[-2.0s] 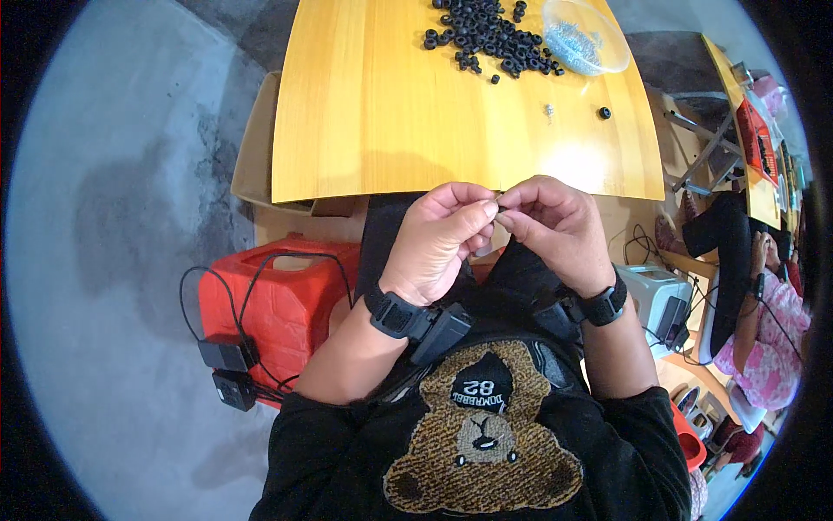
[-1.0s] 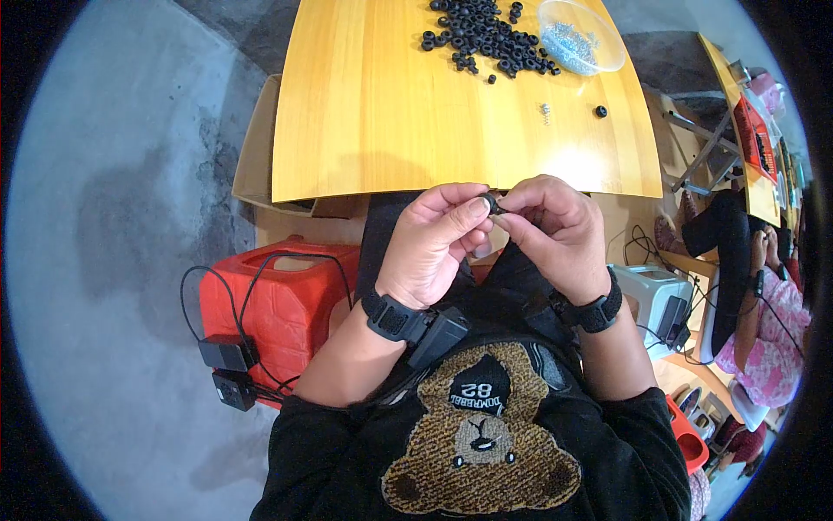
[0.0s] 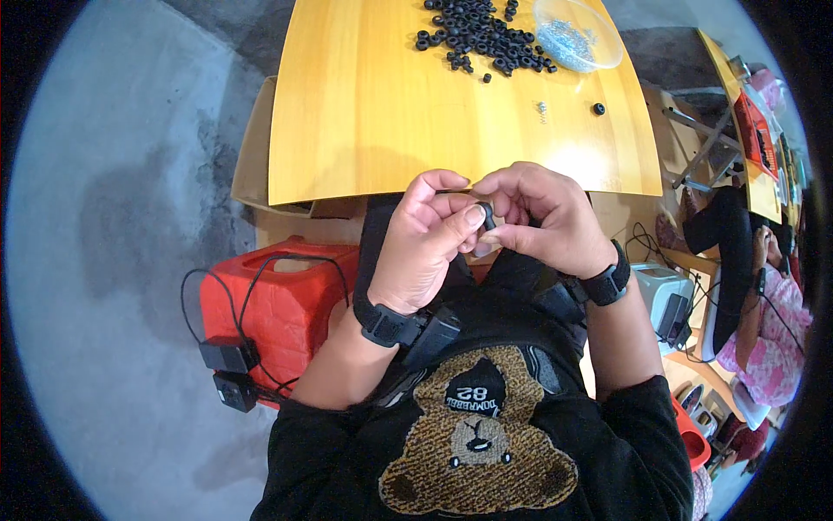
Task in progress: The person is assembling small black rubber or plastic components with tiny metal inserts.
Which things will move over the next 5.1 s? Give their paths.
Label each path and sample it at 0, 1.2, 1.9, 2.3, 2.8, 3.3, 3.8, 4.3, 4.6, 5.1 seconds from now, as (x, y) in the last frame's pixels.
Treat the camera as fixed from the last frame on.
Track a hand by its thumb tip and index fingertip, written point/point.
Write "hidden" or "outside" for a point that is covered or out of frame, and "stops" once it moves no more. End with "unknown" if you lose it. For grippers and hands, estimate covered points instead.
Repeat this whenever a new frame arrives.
black round cap: (485, 215) (484, 226) (480, 226) (480, 219) (481, 224) (416, 228) hidden hidden hidden hidden
left hand: (474, 209)/(468, 188) (471, 219)/(477, 189) (469, 215)/(478, 199) (468, 206)/(477, 199) (469, 215)/(480, 205) (394, 213)/(406, 204) (244, 194)/(255, 193) (261, 109)/(268, 94) outside outside
right hand: (493, 230)/(491, 197) (478, 248)/(474, 218) (473, 250)/(469, 225) (479, 236)/(470, 203) (479, 244)/(477, 232) (466, 248)/(459, 220) (501, 224)/(498, 211) (518, 169)/(523, 168) (532, 188)/(535, 186) (668, 119)/(669, 118)

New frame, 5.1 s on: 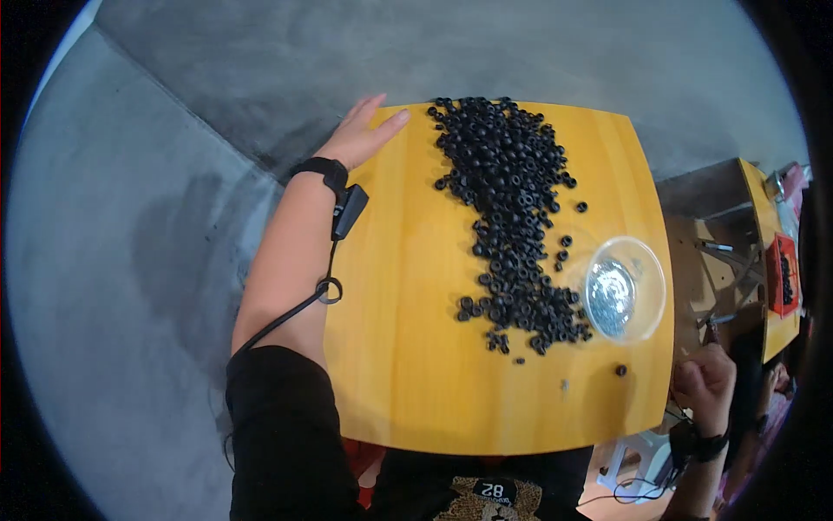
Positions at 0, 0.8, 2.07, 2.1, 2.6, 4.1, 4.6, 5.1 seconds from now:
pile of black plastic parts: (509, 202) (506, 198) (506, 201) (506, 201) (509, 205) hidden (515, 255) (511, 292)
left hand: (403, 119)/(376, 100) (469, 121)/(457, 98) (431, 148)/(426, 113) (435, 147)/(430, 112) (460, 214)/(469, 156) unknown
right hand: (685, 373)/(686, 372) (674, 357)/(669, 366) (675, 357)/(668, 366) (675, 358)/(668, 366) (674, 353)/(667, 360) (654, 353)/(654, 350) (561, 451)/(561, 444) (515, 440)/(514, 432)

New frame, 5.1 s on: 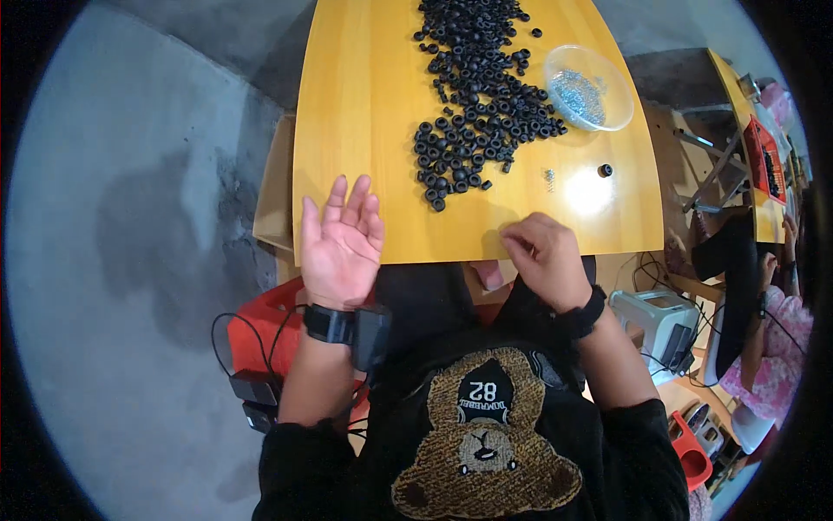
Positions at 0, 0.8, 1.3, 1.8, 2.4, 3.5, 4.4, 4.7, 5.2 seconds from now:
left hand: (311, 198)/(351, 178) (374, 196)/(392, 192) (379, 194)/(395, 187) (453, 197)/(452, 190) (534, 324)/(530, 321) (398, 216)/(411, 210) (411, 208)/(412, 202) (418, 209)/(416, 203) (428, 220)/(424, 213)
right hand: (512, 246)/(510, 237) (482, 260)/(482, 253) (452, 339)/(451, 304) (448, 326)/(461, 293) (552, 200)/(536, 202) (507, 205)/(509, 202) (490, 185)/(485, 183) (515, 199)/(512, 195) (500, 233)/(498, 221)

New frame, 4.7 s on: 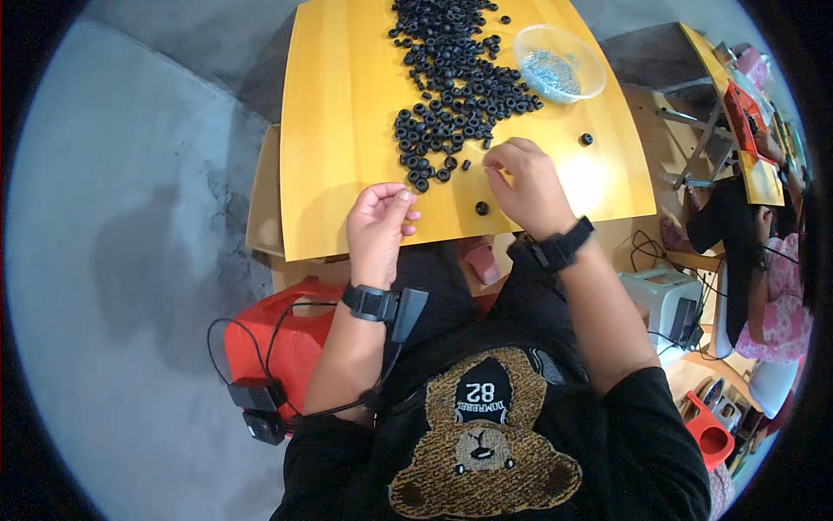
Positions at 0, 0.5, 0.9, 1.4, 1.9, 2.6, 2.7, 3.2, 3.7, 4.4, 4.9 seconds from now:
black round cap: (482, 208) hidden hidden hidden (475, 257) (468, 276) (471, 277) (453, 241) (456, 229) (468, 231) (480, 253)
tiny metal spring: (534, 158) (534, 158) (534, 158) (534, 158) (534, 158) (534, 158) (534, 158) (534, 158) (536, 156) (502, 212) (490, 259)
left hand: (404, 192)/(402, 188) (414, 202)/(410, 196) (465, 212)/(483, 219) (464, 235)/(471, 228) (460, 257)/(466, 247) (458, 286)/(462, 263) (465, 282)/(471, 263) (445, 243)/(447, 229) (449, 231)/(451, 219) (454, 230)/(460, 217) (470, 255)/(482, 239)
right hand: (498, 172)/(494, 169) (487, 209)/(484, 198) (480, 222)/(481, 192) (478, 262)/(466, 223) (489, 275)/(486, 258) (491, 289)/(493, 278) (489, 291)/(488, 277) (546, 202)/(547, 197) (543, 161)/(548, 161) (516, 211)/(514, 213) (499, 262)/(497, 263)

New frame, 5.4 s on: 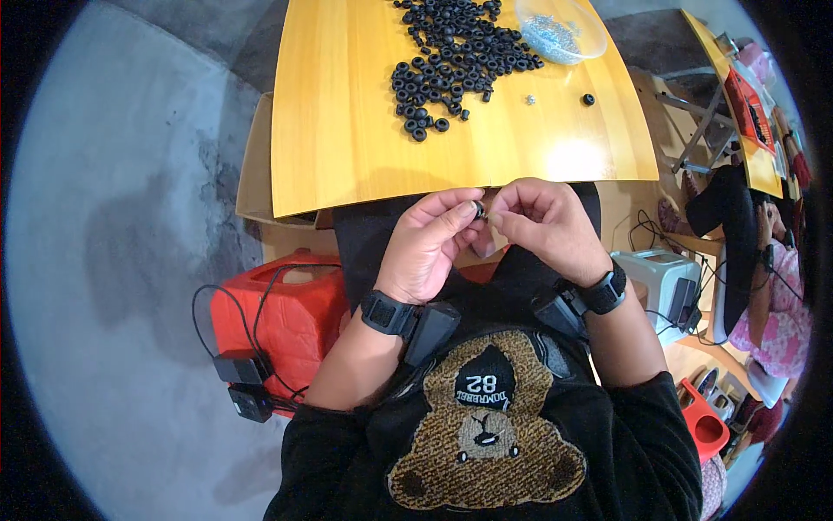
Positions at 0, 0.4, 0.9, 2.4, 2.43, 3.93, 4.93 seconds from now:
black round cap: (478, 210) (477, 210) (454, 198) (443, 203) (446, 205) (486, 232) (468, 218)
tiny metal spring: (487, 215) (480, 213) (456, 197) (442, 202) (446, 205) hidden (472, 219)
small black plunger insert: (463, 115) (463, 115) (463, 115) (484, 164) (485, 169) (500, 221) (494, 216)
left hand: (464, 209)/(476, 194) (466, 211)/(479, 198) (439, 193)/(455, 185) (425, 193)/(437, 184) (430, 196)/(443, 188) (480, 220)/(488, 216) (455, 210)/(469, 200)
right hand: (494, 216)/(496, 222) (489, 220)/(496, 220) (470, 196)/(479, 199) (490, 168)/(494, 159) (491, 173)/(495, 164) (506, 225)/(503, 215) (502, 220)/(497, 210)

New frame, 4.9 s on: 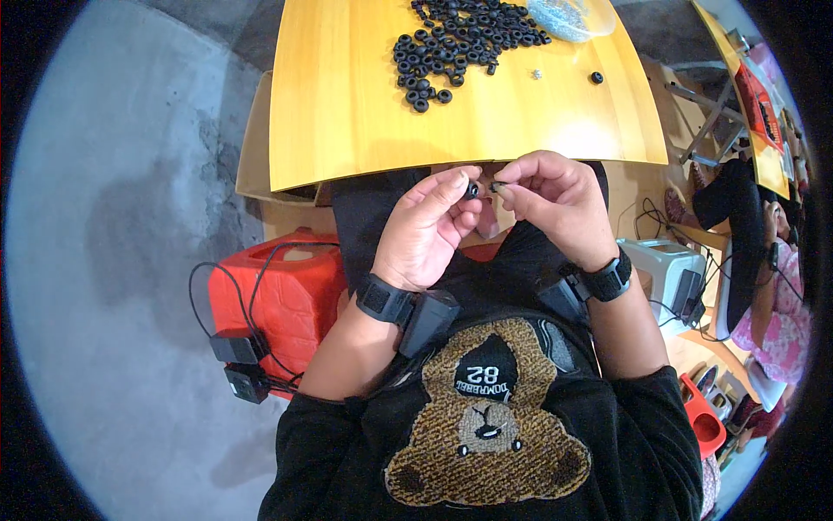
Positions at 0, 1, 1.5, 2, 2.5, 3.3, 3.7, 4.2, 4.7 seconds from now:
black round cap: (470, 190) (471, 188) (471, 187) (472, 188) (478, 203) (463, 203) (470, 203) (470, 213) (468, 224)
small black plunger insert: (497, 186) (482, 191) (482, 194) (481, 196) hidden hidden hidden hidden hidden
left hand: (456, 181)/(472, 172) (455, 188)/(467, 169) (454, 190)/(462, 170) (458, 187)/(466, 167) (468, 198)/(449, 173) (447, 204)/(447, 179) (454, 198)/(457, 179) (456, 211)/(463, 187) (454, 216)/(467, 190)
right hand: (505, 192)/(500, 182) (490, 199)/(490, 189) (487, 204)/(492, 196) (480, 204)/(490, 189) (488, 227)/(466, 187) (461, 225)/(456, 200) (464, 223)/(455, 201) (467, 245)/(460, 220) (468, 251)/(462, 216)

